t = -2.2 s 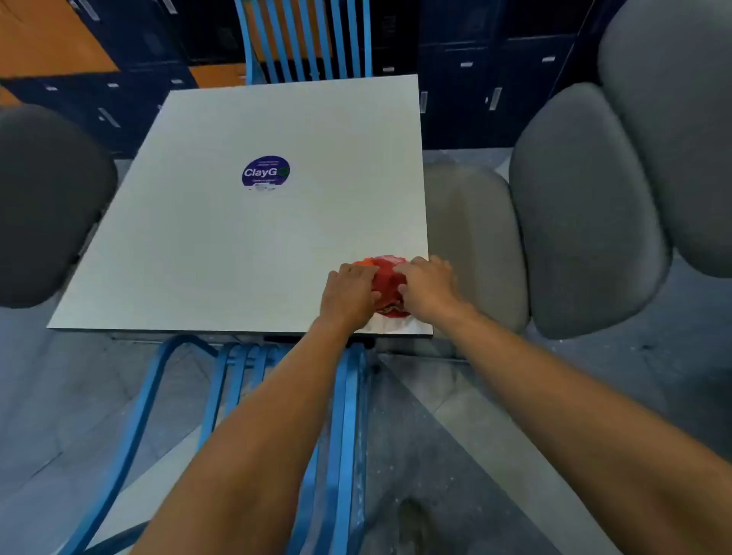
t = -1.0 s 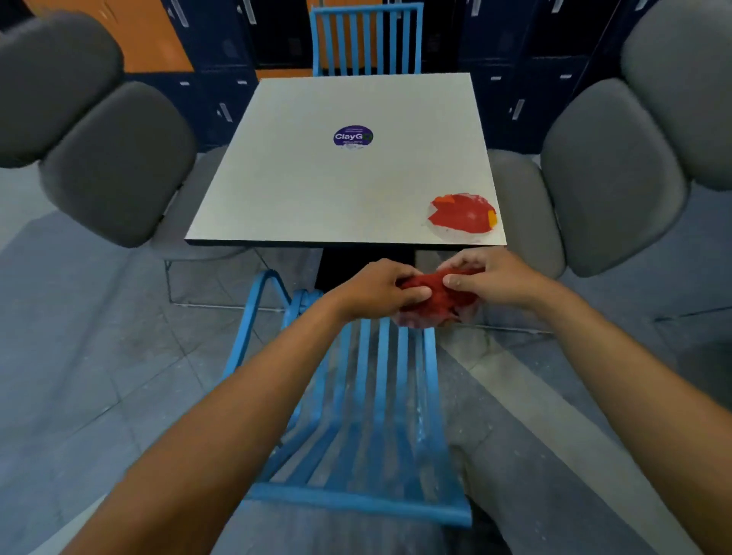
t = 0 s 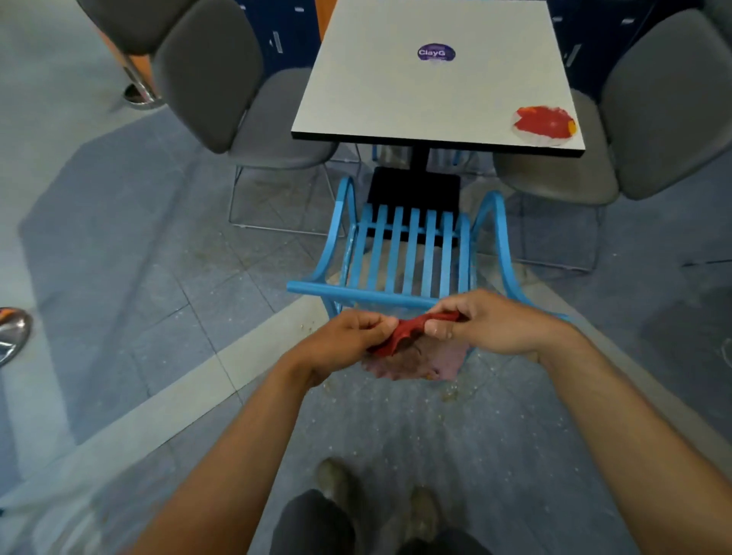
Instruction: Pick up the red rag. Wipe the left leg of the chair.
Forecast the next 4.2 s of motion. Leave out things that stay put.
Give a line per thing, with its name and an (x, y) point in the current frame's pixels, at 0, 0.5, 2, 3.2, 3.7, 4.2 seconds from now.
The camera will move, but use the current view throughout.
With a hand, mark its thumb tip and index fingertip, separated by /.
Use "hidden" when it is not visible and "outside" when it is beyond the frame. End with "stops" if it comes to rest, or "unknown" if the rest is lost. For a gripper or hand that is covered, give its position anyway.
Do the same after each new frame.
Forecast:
red rag: (416, 346) (317, 385) (304, 350) (335, 319) (316, 339) (332, 327)
left hand: (394, 321)/(393, 350) (309, 363)/(315, 378) (304, 341)/(305, 333) (326, 325)/(331, 318) (316, 338)/(316, 328) (333, 321)/(325, 312)
right hand: (424, 323)/(422, 327) (326, 360)/(328, 366) (339, 326)/(351, 312) (341, 299)/(347, 297) stops

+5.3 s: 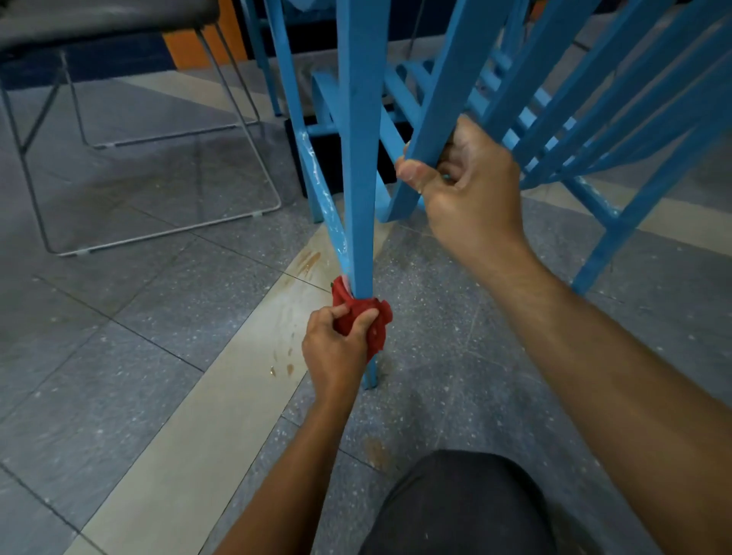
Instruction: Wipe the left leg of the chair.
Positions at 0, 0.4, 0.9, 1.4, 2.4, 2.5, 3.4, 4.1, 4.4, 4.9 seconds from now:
red rag: (361, 318) (365, 344) (344, 343) (365, 333) (368, 375) (369, 377) (365, 402) (355, 394) (327, 321) (353, 274)
left hand: (373, 304)/(351, 305) (374, 335)/(352, 335) (353, 336)/(337, 331) (377, 325)/(354, 322) (379, 354)/(356, 351) (379, 362)/(358, 356) (369, 386)/(354, 384) (361, 372)/(354, 375) (330, 301)/(325, 295) (355, 264)/(343, 246)
right hand: (402, 165)/(412, 139) (403, 162)/(411, 135) (405, 166)/(413, 140) (376, 255)/(393, 248) (362, 303)/(355, 267) (361, 303)/(355, 269) (360, 309)/(356, 269) (365, 313)/(366, 262) (376, 283)/(379, 247) (381, 268)/(364, 240)

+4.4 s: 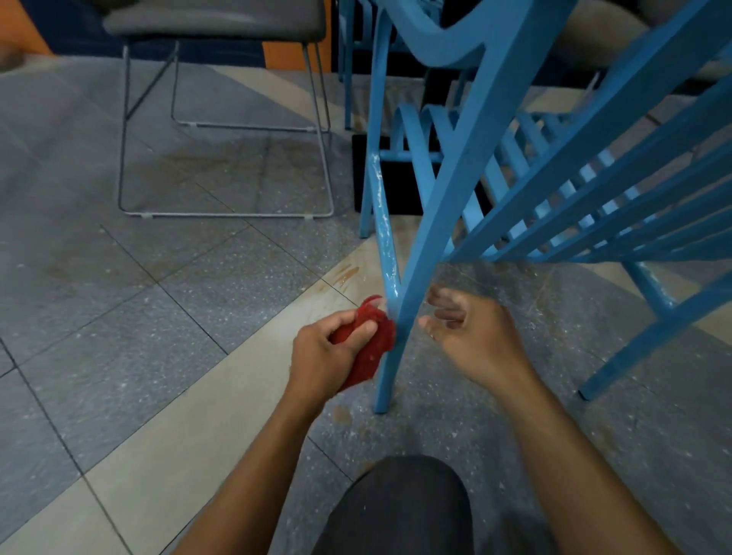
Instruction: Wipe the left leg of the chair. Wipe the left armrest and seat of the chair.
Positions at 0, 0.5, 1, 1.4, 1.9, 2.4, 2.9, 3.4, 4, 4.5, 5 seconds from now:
red rag: (365, 341) (402, 304) (377, 309) (394, 252) (397, 258) (435, 289) (521, 337) (370, 241) (325, 182) (332, 192) (341, 227)
blue slatted armchair: (520, 189) (520, 189) (520, 189) (520, 189) (543, 181) (526, 167) (535, 194) (538, 198) (527, 197) (525, 205) (550, 220)
left hand: (373, 322)/(367, 315) (406, 295)/(397, 275) (385, 283)/(383, 270) (417, 226)/(416, 234) (424, 227)/(439, 223) (464, 257)/(473, 249) (548, 314)/(538, 317) (378, 209)/(385, 207) (348, 136)/(333, 138) (351, 140)/(344, 148) (367, 169)/(351, 166)
right hand: (421, 317)/(430, 283) (431, 305)/(421, 275) (507, 258)/(530, 260) (471, 205)/(638, 208) (479, 208)/(634, 206) (519, 217)/(659, 192) (610, 262)/(667, 225) (613, 328)/(666, 318) (557, 309)/(612, 312) (553, 309)/(598, 311) (668, 338)/(711, 348)

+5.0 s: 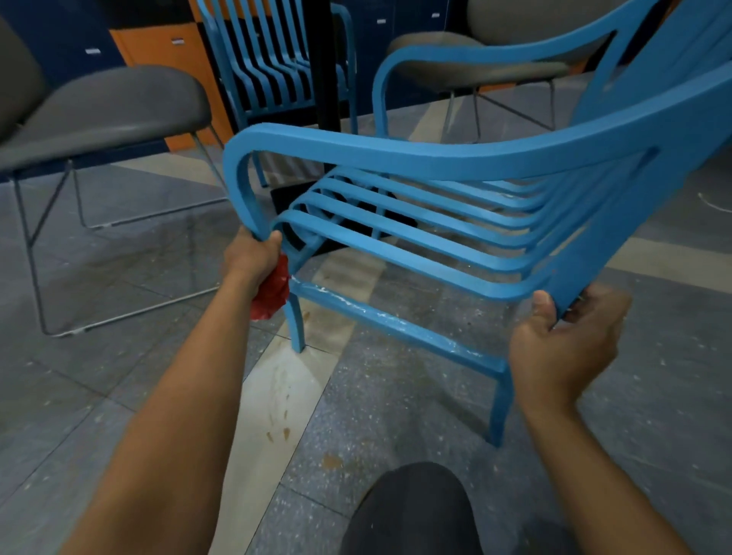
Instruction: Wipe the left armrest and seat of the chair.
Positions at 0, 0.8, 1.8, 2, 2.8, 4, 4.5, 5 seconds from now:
red rag: (271, 287) (263, 354) (281, 445) (289, 403) (278, 327) (388, 327) (383, 323) (444, 325)
blue slatted armchair: (429, 235) (421, 241) (378, 234) stops
left hand: (277, 230)/(264, 230) (257, 281)/(246, 282) (273, 422)/(295, 410) (276, 389)/(285, 375) (287, 338)/(275, 337) (393, 336)/(386, 327) (383, 334)/(374, 319) (444, 335)/(436, 325)
right hand: (543, 301)/(574, 298) (569, 269)/(600, 260) (498, 290)/(525, 290) (443, 306)/(461, 295) (427, 274)/(433, 263) (467, 358)/(479, 365) (465, 383)/(459, 383) (467, 374)/(492, 389)

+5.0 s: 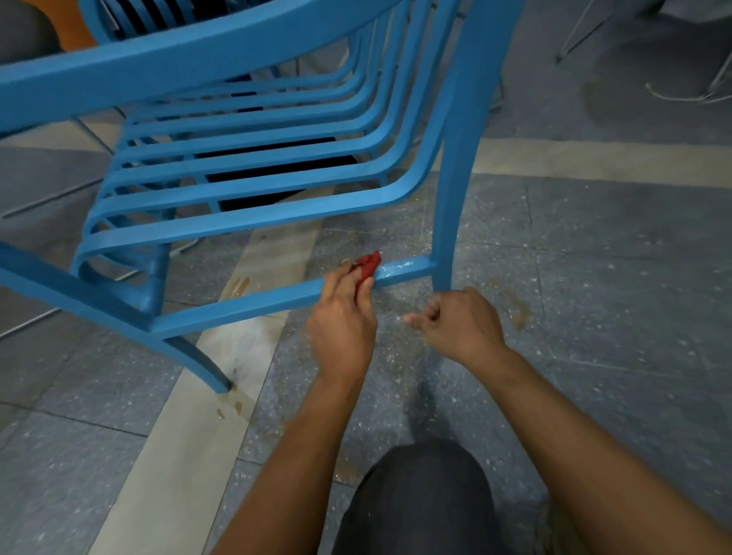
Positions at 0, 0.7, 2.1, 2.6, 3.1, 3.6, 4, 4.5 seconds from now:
red rag: (367, 267) (424, 252) (282, 302) (257, 314) (174, 319) (164, 335) (177, 325) (166, 376)
left hand: (367, 278)/(359, 269) (422, 257)/(421, 245) (281, 320)/(280, 302) (260, 330)/(258, 320) (168, 332)/(161, 315) (156, 356)/(143, 336) (166, 340)/(167, 325) (152, 379)/(167, 371)
right hand: (403, 315)/(430, 327) (432, 295)/(451, 303) (382, 275)/(392, 272) (296, 302)/(305, 294) (286, 312)/(289, 302) (255, 333)/(258, 324) (244, 333)/(246, 321) (234, 334)/(238, 317)

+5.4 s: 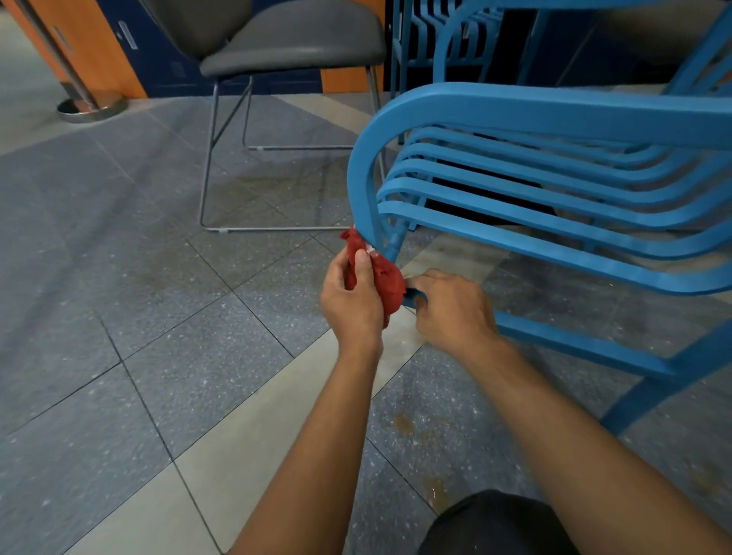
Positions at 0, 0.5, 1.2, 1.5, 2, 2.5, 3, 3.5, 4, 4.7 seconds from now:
red rag: (379, 278) (378, 315) (367, 316) (376, 292) (376, 337) (385, 346) (390, 372) (380, 384) (391, 350) (394, 288)
blue slatted armchair: (549, 206) (543, 206) (544, 206) (543, 206) (537, 203) (548, 208) (553, 215) (547, 212) (575, 216) (612, 223)
left hand: (359, 250)/(357, 242) (371, 294)/(358, 284) (365, 294)/(359, 283) (370, 263)/(362, 254) (381, 319)/(377, 312) (386, 331)/(377, 314) (399, 360)/(390, 350) (384, 369)/(377, 375) (400, 330)/(407, 327) (413, 256)/(425, 264)
right hand: (424, 295)/(402, 279) (414, 291)/(405, 276) (425, 295)/(419, 278) (429, 293)/(421, 279) (433, 301)/(426, 282) (457, 311)/(445, 290) (467, 318)/(455, 299) (469, 315)/(456, 295) (481, 325)/(464, 304) (538, 337)/(558, 354)

